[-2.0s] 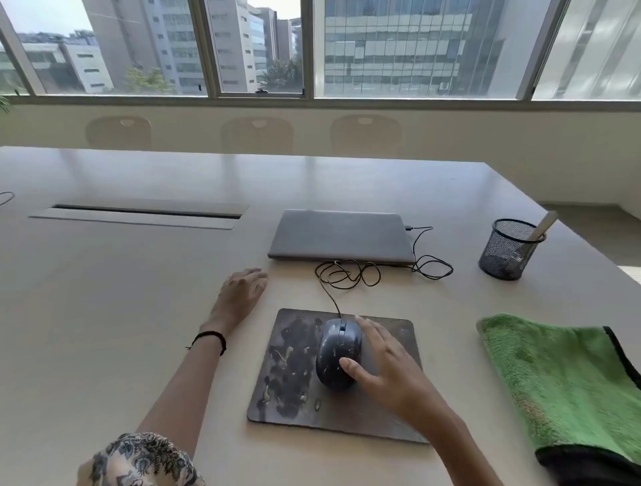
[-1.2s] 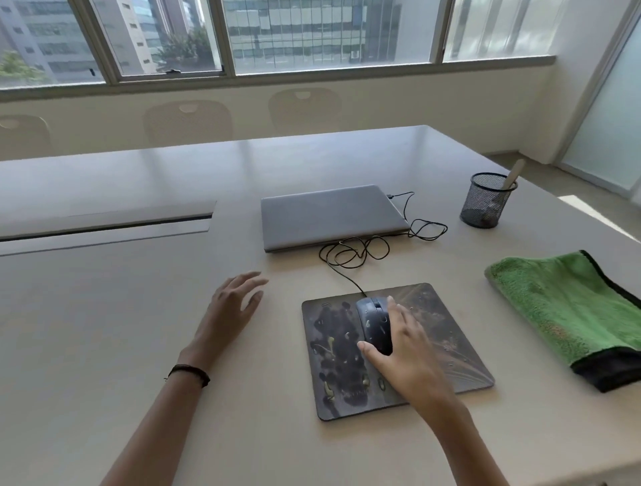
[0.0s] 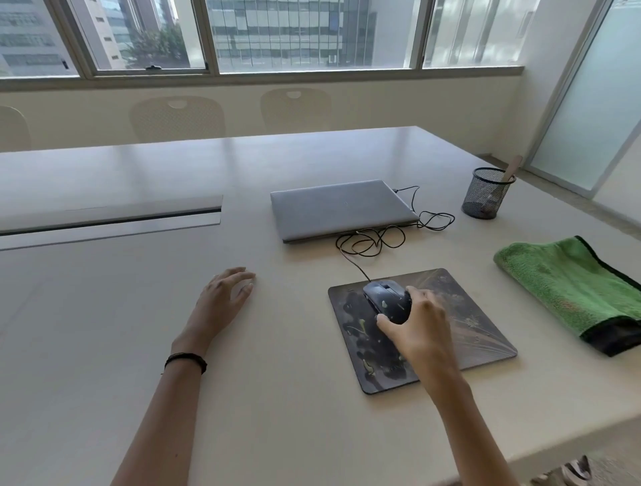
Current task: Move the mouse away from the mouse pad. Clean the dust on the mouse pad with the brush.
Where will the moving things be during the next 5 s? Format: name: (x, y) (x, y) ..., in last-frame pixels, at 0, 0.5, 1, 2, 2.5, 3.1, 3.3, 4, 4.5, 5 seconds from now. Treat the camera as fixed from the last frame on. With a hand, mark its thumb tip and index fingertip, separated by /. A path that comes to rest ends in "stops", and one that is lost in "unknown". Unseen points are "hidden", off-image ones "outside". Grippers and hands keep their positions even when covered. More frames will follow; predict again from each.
black wired computer mouse: (388, 301) (327, 314) (293, 321) (287, 332) (292, 336) stops
left hand: (249, 287)/(253, 279) (248, 288)/(253, 279) (248, 287)/(252, 278) (249, 287)/(251, 272) (251, 288)/(254, 276) (347, 269)/(341, 259) (402, 272)/(398, 256) (483, 264)/(470, 249) (482, 259)/(470, 252) (484, 258)/(470, 255)
right hand: (379, 311)/(406, 285) (320, 326)/(341, 295) (284, 331)/(303, 305) (276, 329)/(299, 302) (338, 318)/(332, 283) (421, 286)/(408, 265) (455, 274)/(441, 255) (531, 196)/(525, 189) (504, 174)/(513, 170) (510, 165)/(508, 174)

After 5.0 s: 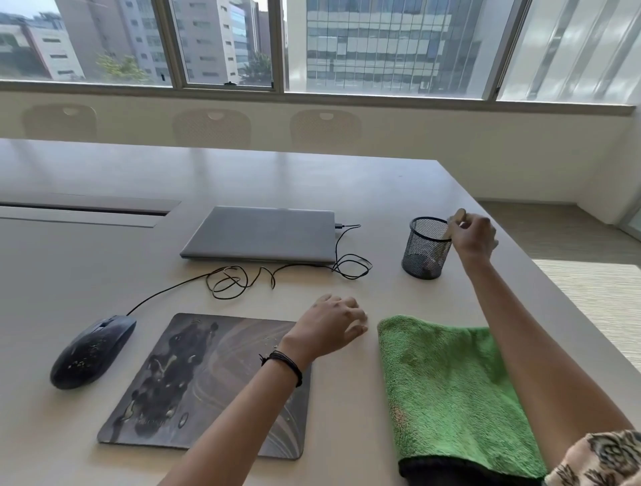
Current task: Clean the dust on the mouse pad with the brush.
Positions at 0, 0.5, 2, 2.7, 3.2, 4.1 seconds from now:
small wooden-handled brush: (447, 235) (447, 217) (232, 321) (230, 320) (221, 321) (242, 305)
left hand: (366, 323)/(364, 316) (341, 320)/(346, 306) (230, 310)/(243, 300) (235, 317)/(247, 309) (236, 313)/(249, 306) (243, 319)/(258, 309)
right hand: (454, 219)/(453, 229) (463, 196)/(461, 207) (233, 315)/(234, 313) (231, 312)/(230, 311) (221, 322)/(219, 319) (244, 301)/(244, 298)

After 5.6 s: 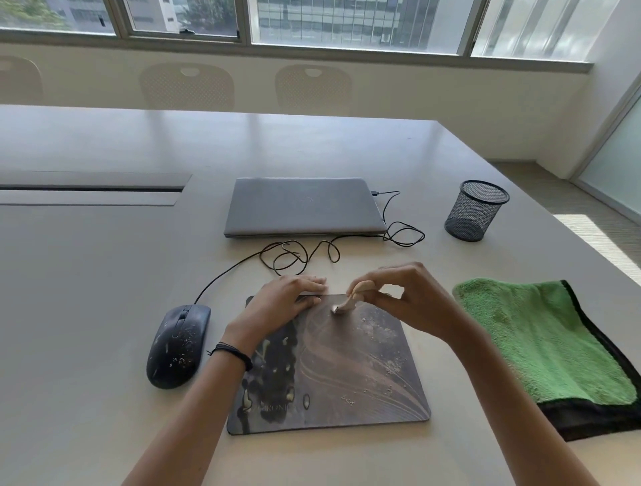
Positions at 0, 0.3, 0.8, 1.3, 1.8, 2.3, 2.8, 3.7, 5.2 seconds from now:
small wooden-handled brush: (354, 298) (351, 283) (353, 285) (367, 290) (377, 293) (379, 289) (390, 286) (402, 279) (402, 283)
right hand: (353, 293)/(349, 293) (352, 281)/(347, 278) (358, 281)/(351, 282) (372, 280)/(366, 285) (379, 290)/(372, 288) (383, 285)/(375, 284) (391, 283)/(384, 281) (404, 271)/(396, 271) (402, 273)/(396, 275)

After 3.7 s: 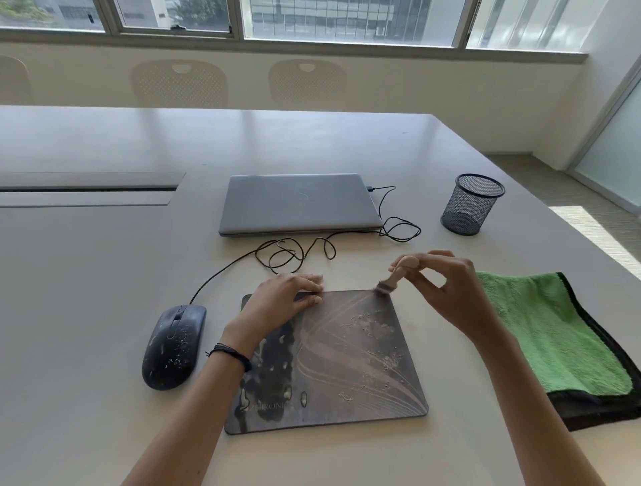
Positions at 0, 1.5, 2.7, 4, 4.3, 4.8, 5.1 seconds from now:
small wooden-handled brush: (398, 275) (397, 279) (405, 302) (393, 286) (386, 292) (384, 285) (388, 318)
right hand: (399, 267)/(391, 267) (398, 269)/(391, 271) (404, 287)/(398, 292) (395, 276)/(387, 280) (389, 286)/(380, 290) (387, 279)/(379, 279) (386, 310)/(379, 310)

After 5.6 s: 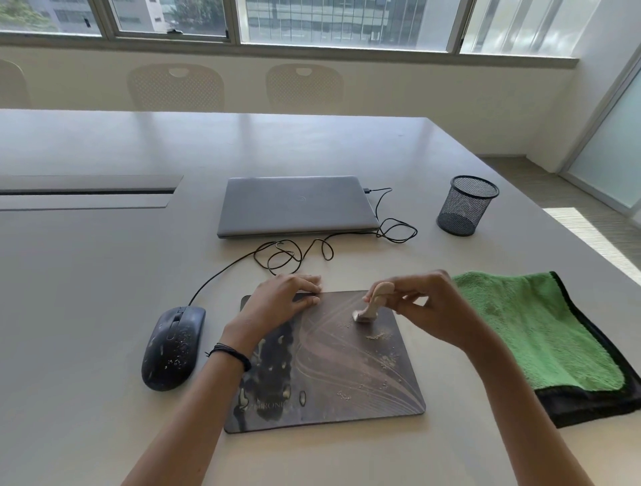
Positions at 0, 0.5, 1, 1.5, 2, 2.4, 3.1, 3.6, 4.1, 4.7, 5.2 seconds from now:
small wooden-handled brush: (375, 303) (379, 284) (393, 278) (369, 321) (359, 306) (366, 283) (365, 279) (369, 280) (375, 269) (374, 270) (350, 295)
right hand: (375, 298)/(366, 298) (381, 277)/(373, 274) (397, 274)/(389, 272) (368, 309)/(360, 311) (362, 299)/(350, 299) (368, 279)/(357, 273) (374, 264)/(366, 259) (379, 257)/(374, 263) (387, 246)/(381, 250) (381, 247)/(377, 251) (353, 267)/(351, 273)

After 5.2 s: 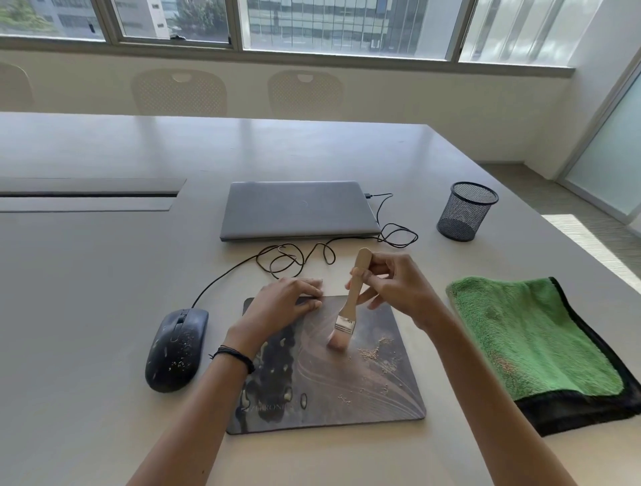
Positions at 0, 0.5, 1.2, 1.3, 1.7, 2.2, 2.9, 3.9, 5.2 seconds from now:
small wooden-handled brush: (352, 299) (341, 295) (341, 302) (342, 306) (334, 349) (361, 303) (374, 303) (341, 297) (376, 331)
left hand: (321, 300)/(325, 290) (322, 300)/(326, 290) (321, 301)/(325, 292) (320, 300)/(325, 290) (320, 300)/(326, 289) (320, 301)/(325, 291) (320, 301)/(325, 291) (317, 297)/(327, 291) (333, 308)/(332, 290)
right hand: (355, 271)/(353, 277) (347, 286)/(340, 288) (347, 299)/(337, 292) (346, 303)/(338, 299) (337, 337)/(327, 333) (367, 293)/(361, 293) (378, 293)/(374, 287) (346, 294)/(334, 289) (380, 319)/(372, 328)

